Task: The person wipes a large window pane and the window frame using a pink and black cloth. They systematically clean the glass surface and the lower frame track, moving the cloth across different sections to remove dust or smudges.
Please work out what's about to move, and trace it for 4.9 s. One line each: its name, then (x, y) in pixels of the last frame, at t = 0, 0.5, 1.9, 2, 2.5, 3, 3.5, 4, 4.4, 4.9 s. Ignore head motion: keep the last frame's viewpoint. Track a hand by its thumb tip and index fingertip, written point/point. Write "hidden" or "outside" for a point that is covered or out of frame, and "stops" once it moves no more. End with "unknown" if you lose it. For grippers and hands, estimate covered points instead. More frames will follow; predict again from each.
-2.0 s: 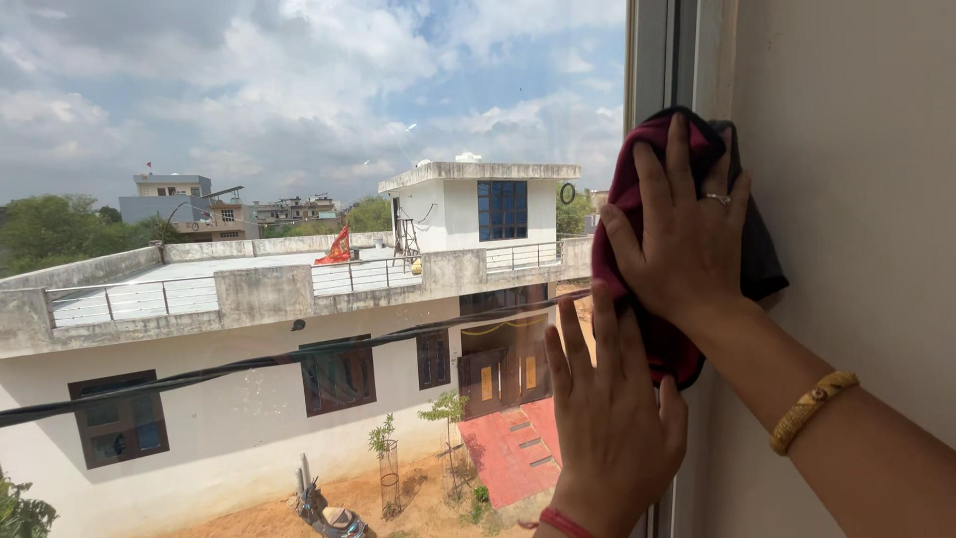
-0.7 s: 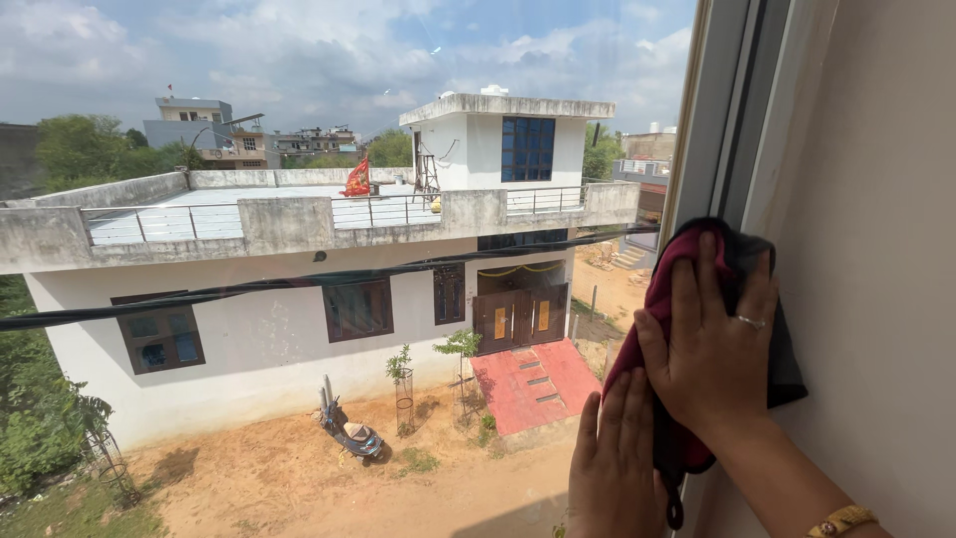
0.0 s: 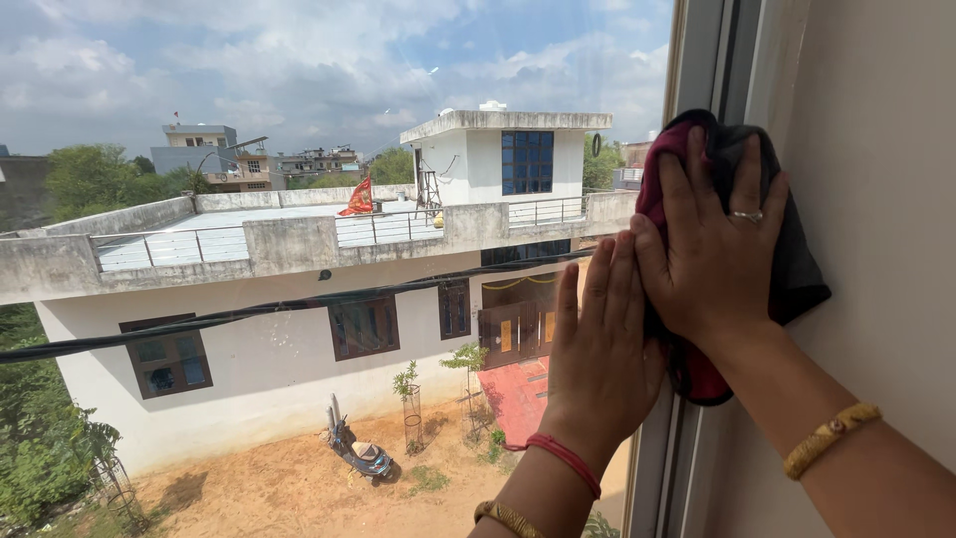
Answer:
pink and black cloth: (724, 242) (712, 303) (598, 344) (584, 307) (528, 339) (558, 450) (533, 324) (495, 388) (563, 438) (545, 278)
left hand: (658, 336)/(635, 248) (656, 400)/(627, 317) (481, 242)/(517, 226) (482, 221)/(512, 202) (528, 262)/(536, 224) (555, 378)/(555, 367) (465, 235)/(467, 248) (450, 231)/(458, 201) (531, 351)/(524, 355) (461, 195)/(458, 187)
right hand: (638, 221)/(668, 155) (632, 285)/(661, 224) (634, 281)/(643, 275) (624, 233)/(631, 225) (555, 248)/(553, 212) (572, 371)/(575, 351) (566, 245)/(571, 211) (506, 284)/(528, 213) (580, 372)/(578, 337) (525, 278)/(550, 213)

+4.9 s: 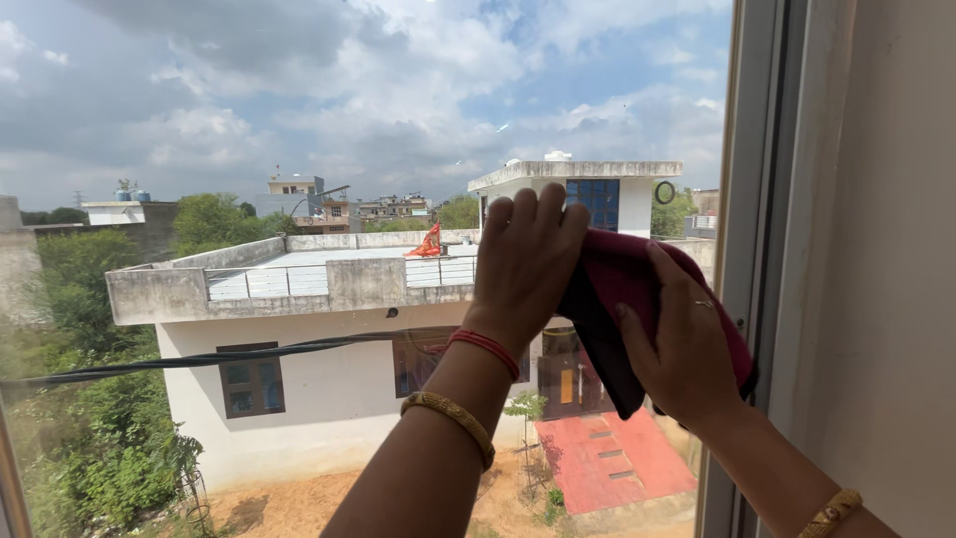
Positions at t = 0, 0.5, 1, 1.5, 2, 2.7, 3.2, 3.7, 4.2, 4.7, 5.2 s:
pink and black cloth: (645, 311) (628, 332) (648, 393) (607, 335) (609, 427) (634, 267) (598, 256) (609, 312) (600, 243) (498, 309) (500, 395)
left hand: (566, 234)/(566, 226) (551, 336)/(533, 261) (597, 412)/(619, 355) (544, 334)/(544, 264) (534, 446)/(531, 377) (573, 269)/(576, 189) (518, 263)/(499, 181) (535, 350)/(506, 269) (527, 270)/(503, 176) (414, 357)/(361, 280) (432, 448)/(381, 381)
right hand: (624, 310)/(649, 251) (558, 354)/(557, 296) (584, 411)/(586, 355) (551, 348)/(546, 287) (549, 451)/(543, 394) (580, 286)/(579, 221) (532, 271)/(517, 210) (549, 340)/(530, 288) (539, 261)/(520, 202) (433, 346)/(403, 294) (452, 431)/(423, 387)

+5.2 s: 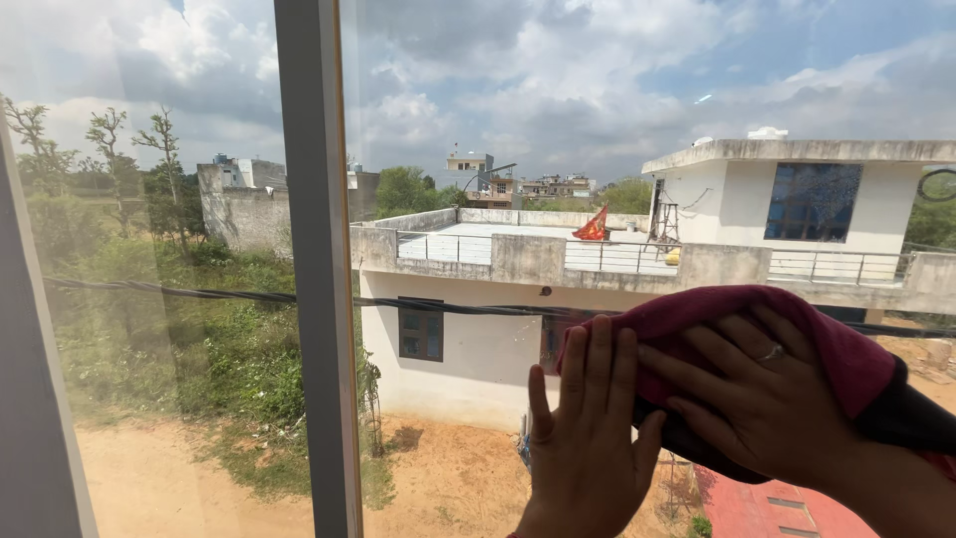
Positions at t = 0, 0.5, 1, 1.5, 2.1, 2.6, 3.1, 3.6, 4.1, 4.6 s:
pink and black cloth: (750, 377) (899, 428) (940, 504) (778, 512) (680, 530) (631, 411) (626, 505) (777, 516) (945, 531) outside
left hand: (658, 412)/(618, 334) (858, 446)/(851, 383) (858, 499)/(902, 435) (660, 508)/(685, 439) outside/(583, 468) (560, 438)/(540, 355) outside/(546, 470) outside/(705, 455) (842, 536)/(876, 464) outside/(873, 499)
right hand: (680, 403)/(655, 351) (857, 460)/(868, 382) (848, 505)/(909, 432) (697, 513)/(706, 441) outside/(612, 478) (578, 419)/(570, 353) (589, 532)/(583, 472) outside/(747, 466) (859, 537)/(894, 470) outside/(905, 521)

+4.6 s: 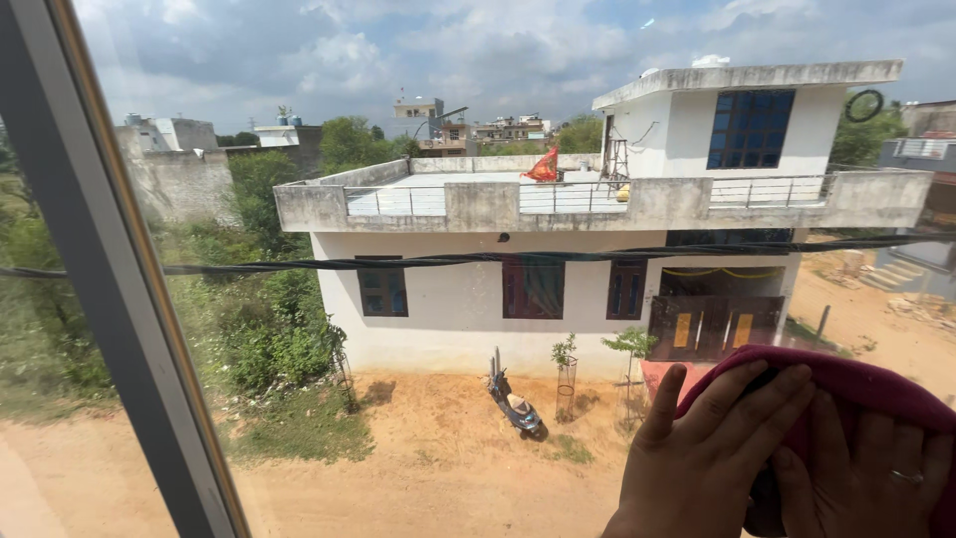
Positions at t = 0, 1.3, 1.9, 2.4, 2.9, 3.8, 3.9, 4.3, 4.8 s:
pink and black cloth: (836, 430) (654, 311) (675, 378) (618, 356) (555, 394) (612, 346) (591, 346) (563, 393) (663, 424)
left hand: (761, 441)/(798, 383) (582, 337)/(567, 254) (595, 403)/(587, 323) (544, 392)/(523, 308) (484, 426)/(449, 357) (534, 384)/(512, 301) (515, 381)/(486, 300) (493, 427)/(449, 356) (596, 463)/(570, 377)
right hand: (780, 451)/(829, 404) (598, 318)/(601, 258) (620, 381)/(625, 322) (558, 366)/(559, 306) (490, 401)/(479, 346) (548, 354)/(549, 292) (519, 352)/(520, 291) (493, 403)/(485, 346) (603, 431)/(610, 375)

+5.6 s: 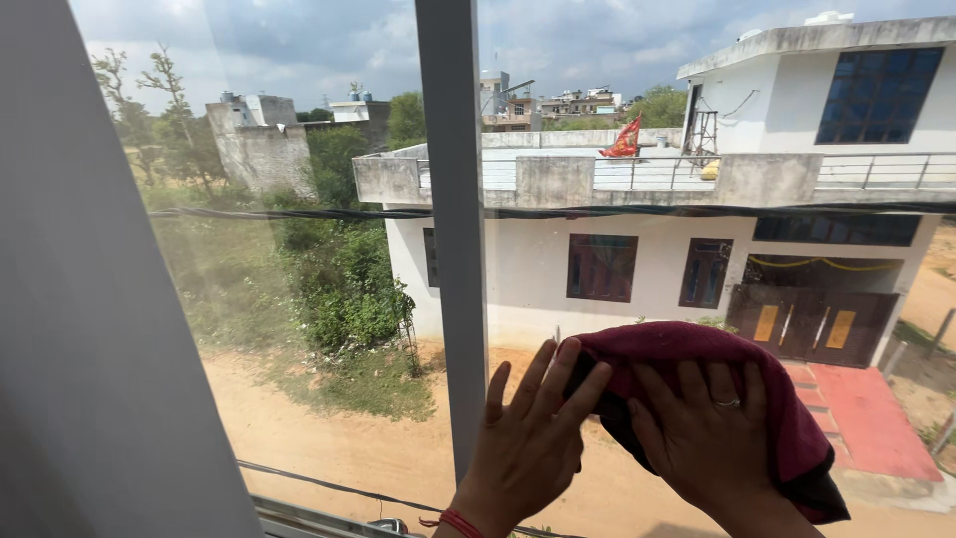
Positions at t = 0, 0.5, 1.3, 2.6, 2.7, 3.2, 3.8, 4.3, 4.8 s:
pink and black cloth: (714, 407) (707, 425) (734, 395) (729, 155) (737, 131) (776, 70) (761, 139) (835, 136) (852, 161)
left hand: (580, 421)/(600, 364) (578, 430)/(588, 375) (621, 392)/(638, 354) (628, 184)/(654, 109) (633, 167)/(661, 87) (684, 104)/(707, 8) (691, 194)/(680, 108) (761, 204)/(766, 99) (783, 211)/(791, 106)
right hand: (635, 408)/(643, 362) (643, 428)/(648, 377) (672, 387)/(686, 342) (661, 141)/(678, 87) (664, 118)/(679, 62) (710, 55)/outside (696, 138)/(710, 84) (772, 133)/(801, 73) (799, 142)/(845, 81)

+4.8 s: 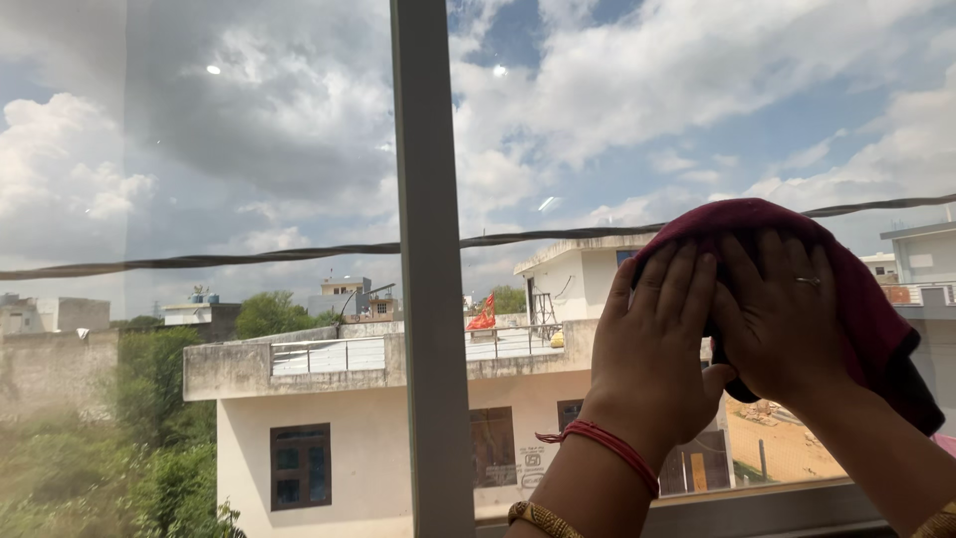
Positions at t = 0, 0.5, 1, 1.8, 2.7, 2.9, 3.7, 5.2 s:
pink and black cloth: (777, 302) (672, 356) (647, 375) (657, 383) (560, 293) (548, 317) (516, 231) (567, 453)
left hand: (732, 365)/(701, 250) (613, 428)/(579, 323) (606, 468)/(559, 364) (503, 392)/(498, 324) (462, 234)/(421, 157) (469, 234)/(433, 160) (461, 237)/(427, 155) (473, 425)/(459, 349)
right hand: (712, 290)/(726, 232) (597, 357)/(603, 296) (572, 388)/(566, 331) (585, 394)/(581, 329) (455, 310)/(470, 238) (460, 335)/(463, 273) (415, 228)/(422, 158) (454, 483)/(439, 452)

